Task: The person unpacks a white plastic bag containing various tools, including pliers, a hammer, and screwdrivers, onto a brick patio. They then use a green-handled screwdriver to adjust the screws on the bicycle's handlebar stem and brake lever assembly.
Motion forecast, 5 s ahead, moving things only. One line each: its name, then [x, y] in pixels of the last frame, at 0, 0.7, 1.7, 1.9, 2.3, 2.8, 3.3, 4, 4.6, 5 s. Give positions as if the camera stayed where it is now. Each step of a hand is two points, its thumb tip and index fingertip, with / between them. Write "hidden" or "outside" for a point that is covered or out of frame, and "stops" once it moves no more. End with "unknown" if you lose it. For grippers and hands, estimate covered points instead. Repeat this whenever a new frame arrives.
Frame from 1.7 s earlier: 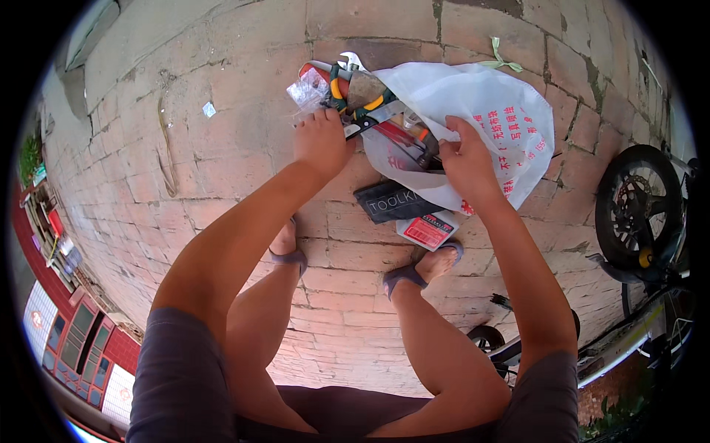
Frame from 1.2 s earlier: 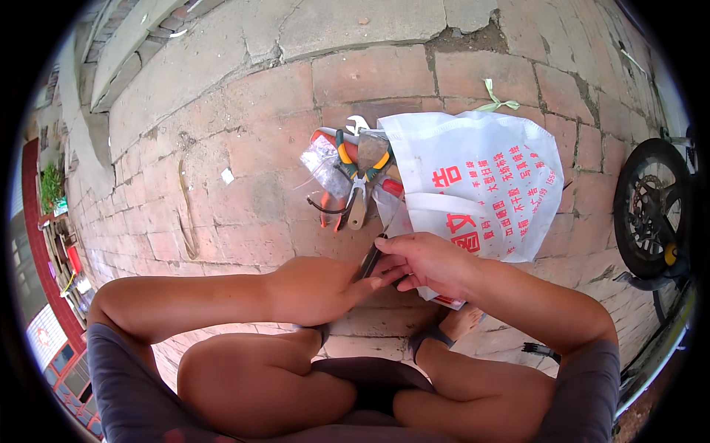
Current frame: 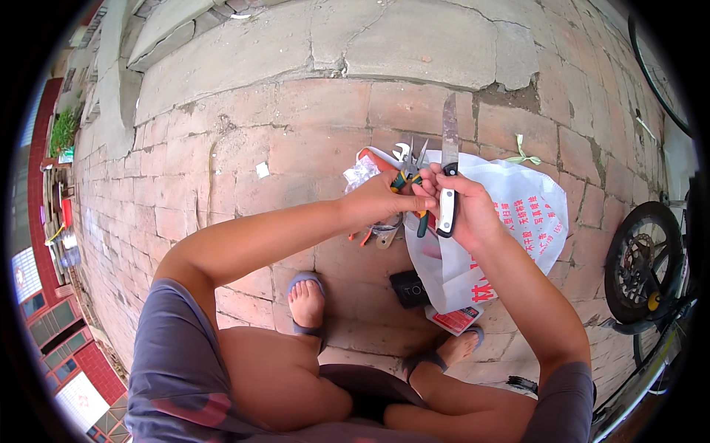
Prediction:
knife with black and silver handle: [449, 166] [438, 187] [385, 202] [383, 185] [353, 173] [331, 178] stops
yellow and green pliers: [410, 177] hidden [296, 161] stops
small clear plastic bag: [362, 174] [362, 174] [361, 202] [356, 193] [300, 169] [296, 193] stops
putty knife with wooden handle: [388, 230] [388, 230] [388, 230] [399, 211] [336, 208] stops
orange-handled pliers: [364, 233] [364, 233] [364, 233] [364, 233] [364, 233] [375, 205] [347, 193] [319, 149] stops
claw hammer with red grip: [379, 162] [379, 162] [379, 162] [379, 162] [379, 162] [389, 175] [406, 177] [352, 193] stops
blue-handled screwdriver: hidden hidden hidden hidden [395, 192] [395, 192] [395, 192] [395, 192] [423, 227] [390, 217]
black-handled screwdriver: hidden hidden [417, 177] [417, 177] [417, 177] [417, 177] [417, 177] [417, 177] [434, 185] [427, 183]
left hand: [432, 203]/[418, 185] [335, 159]/[326, 136] [358, 198]/[363, 189] [342, 193]/[347, 181] [296, 177]/[291, 159] [375, 236]/[353, 220] [354, 206]/[330, 217] [328, 127]/[308, 129] [385, 203]/[398, 197] [364, 214]/[364, 204]
right hand: [442, 174]/[429, 166] [434, 204]/[434, 199] [382, 217]/[385, 216] [394, 216]/[397, 210] [348, 192]/[351, 191] [412, 199]/[412, 181] [423, 195]/[433, 177] [362, 220]/[350, 200] [448, 194]/[452, 181] [432, 193]/[444, 190]

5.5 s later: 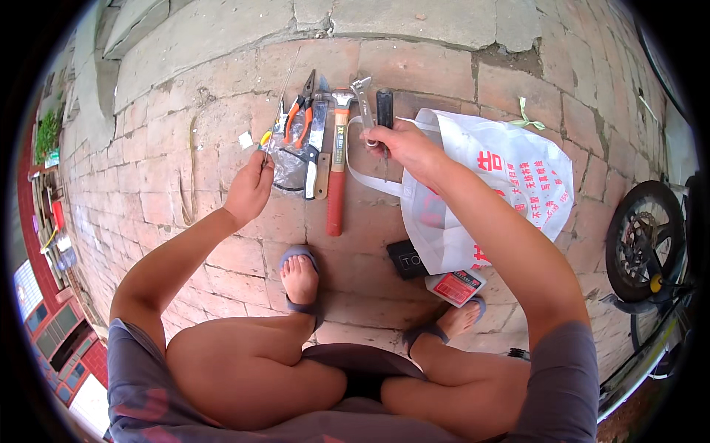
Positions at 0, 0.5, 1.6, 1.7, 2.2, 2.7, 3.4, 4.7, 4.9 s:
white bag with red lettering: [494, 186] [495, 184] [493, 192] [507, 205] [510, 202] [508, 198] [500, 193] [486, 191] [489, 193]
blue-handled screwdriver: [273, 138] [303, 160] stops
black-handled screwdriver: [385, 114] [319, 152] stops
silver adjustable wrench: [365, 109] [354, 86] stops
long red-handled screwdriver: [437, 182] [443, 181] [405, 154] stops
yellow-handled screwdriver: hidden hidden [475, 198] [475, 198] hidden hidden [481, 201] [318, 56] [318, 56]
yellow-handled screwdriver: hidden hidden hidden [486, 209] hidden hidden [486, 212] [361, 147] [361, 147]
left hand: [272, 163]/[269, 162] [365, 188]/[373, 173] [378, 242]/[390, 228] [388, 239]/[402, 224] [411, 251]/[424, 239] [416, 254]/[416, 247] [392, 235]/[393, 228] [349, 219]/[352, 212] [354, 208]/[356, 201]
right hand: [362, 130]/[364, 140] [455, 196]/[463, 184] [477, 226]/[482, 210] [519, 235]/[529, 204] [496, 218]/[504, 207] [472, 205]/[472, 204] [477, 178]/[501, 159] [470, 177]/[461, 165] [489, 139]/[480, 121]

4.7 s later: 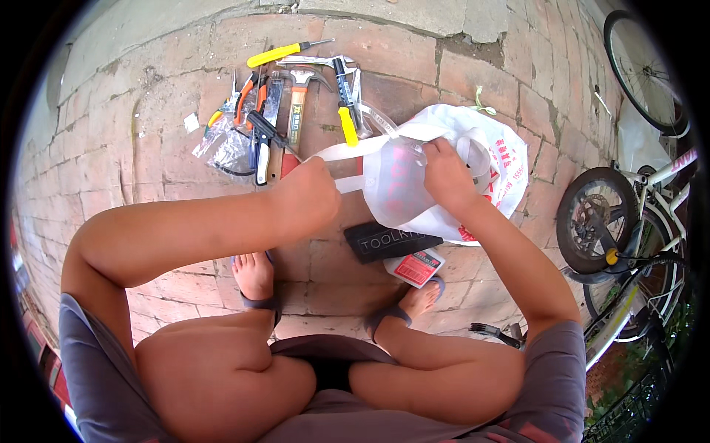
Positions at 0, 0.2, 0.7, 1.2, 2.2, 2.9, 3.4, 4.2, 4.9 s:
white bag with red lettering: [446, 172] [449, 174] [445, 169] [447, 173] [446, 189] [469, 171] stops
stubby black and gray tool: hidden hidden [426, 192] [326, 53] [326, 53] [326, 53] [326, 53] hidden hidden
green T-handle screwdriver: hidden hidden hidden hidden [417, 145] [415, 181] [411, 335] hidden hidden
left hand: [307, 203]/[310, 196] [313, 191]/[315, 183] [303, 197]/[304, 192] [309, 202]/[309, 202] [421, 147]/[417, 145] [419, 213]/[425, 221] [277, 351]/[282, 354] unknown
right hand: [430, 159]/[421, 146] [449, 122]/[441, 104] [431, 194]/[443, 198] [446, 155]/[443, 147] [477, 115]/[462, 120] [426, 166]/[406, 154] [396, 320]/[388, 320] unknown

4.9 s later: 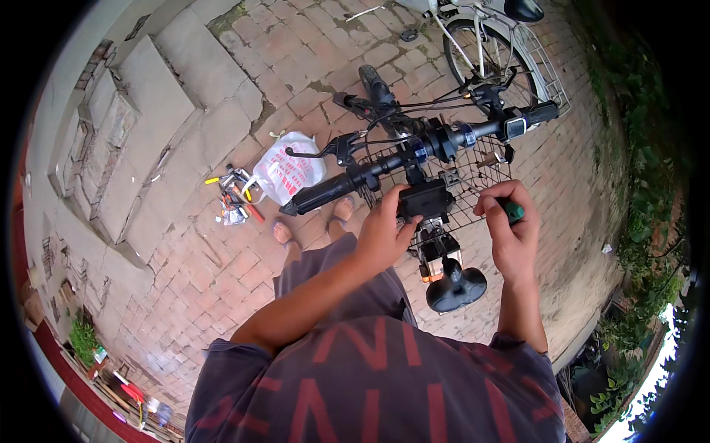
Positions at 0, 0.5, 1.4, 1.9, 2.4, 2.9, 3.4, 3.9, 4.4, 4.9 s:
green T-handle screwdriver: [505, 207] [472, 229] [496, 226] [489, 220] [454, 205] [440, 255] [436, 238] [442, 232] [436, 241] [453, 242]
left hand: [421, 214]/[406, 179] [411, 219]/[407, 190] [423, 212]/[403, 189] [420, 222]/[408, 214] [409, 224]/[394, 216] [391, 203]/[392, 190] [387, 187]/[392, 181] [385, 169]/[394, 150] [400, 163]/[403, 150] [423, 178]/[420, 183]
right hand: [486, 196]/[483, 192] [459, 217]/[460, 213] [476, 211]/[476, 206] [470, 205]/[473, 193] [440, 196]/[447, 177] [428, 241]/[435, 231] [426, 223]/[429, 213] [434, 218]/[435, 212] [430, 237]/[438, 222] [434, 243]/[476, 211]

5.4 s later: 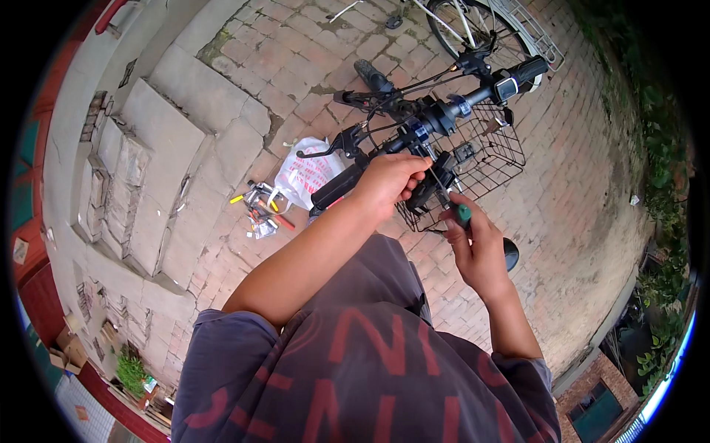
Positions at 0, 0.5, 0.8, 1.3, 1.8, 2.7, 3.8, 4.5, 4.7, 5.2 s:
green T-handle screwdriver: [457, 210] [454, 222] [467, 214] [458, 214] [463, 215] [475, 212] [459, 224] [443, 204] [450, 211] [469, 206]
black phone holder: [430, 183] [430, 183] [430, 183] [430, 183] [430, 183] [430, 183] [430, 183] [433, 173] [409, 154] [355, 114]
small folding electric bicycle: [438, 144] [438, 144] [435, 146] [440, 146] [438, 147] [439, 146] [435, 162] [450, 146] [439, 166] [439, 166]
left hand: [429, 156]/[427, 165] [431, 157]/[430, 165] [399, 145]/[400, 126] [395, 147]/[402, 130] [399, 150]/[403, 131] [402, 148]/[403, 122] [407, 151]/[404, 124] [401, 148]/[407, 118] [392, 153]/[394, 119] [386, 126]/[376, 119]
right hand: [453, 216]/[455, 193] [468, 207]/[441, 209] [477, 193]/[457, 203] [455, 216]/[464, 203] [457, 216]/[466, 202] [475, 174]/[472, 192] [465, 189]/[459, 203] [459, 181]/[450, 183] [453, 183]/[436, 185] [474, 182]/[454, 187]

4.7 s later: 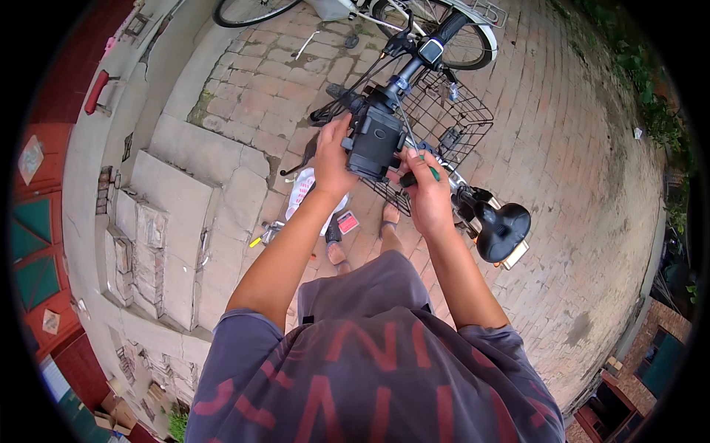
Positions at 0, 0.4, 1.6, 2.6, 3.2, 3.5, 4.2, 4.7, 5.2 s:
green T-handle screwdriver: [420, 174] [438, 164] [411, 126] [367, 111] [358, 117] [354, 121] [336, 114] [324, 128] [330, 120]
black phone holder: [374, 141] [322, 123] [346, 120] [347, 119] [348, 132] [345, 127] [364, 109] stops
left hand: [362, 147]/[354, 116] [347, 124]/[340, 122] [375, 137]/[364, 128] [377, 140]/[361, 124] [342, 128]/[330, 112] [341, 143]/[328, 121] [351, 123]/[325, 136] [341, 114]/[347, 130] [353, 117]/[346, 130]
right hand: [413, 147]/[400, 156] [432, 140]/[417, 152] [402, 130]/[414, 130] [376, 130]/[396, 120] [360, 149]/[354, 139] [367, 137]/[370, 134] [371, 124]/[356, 144] [371, 127]/[359, 142] [388, 142]/[377, 146]

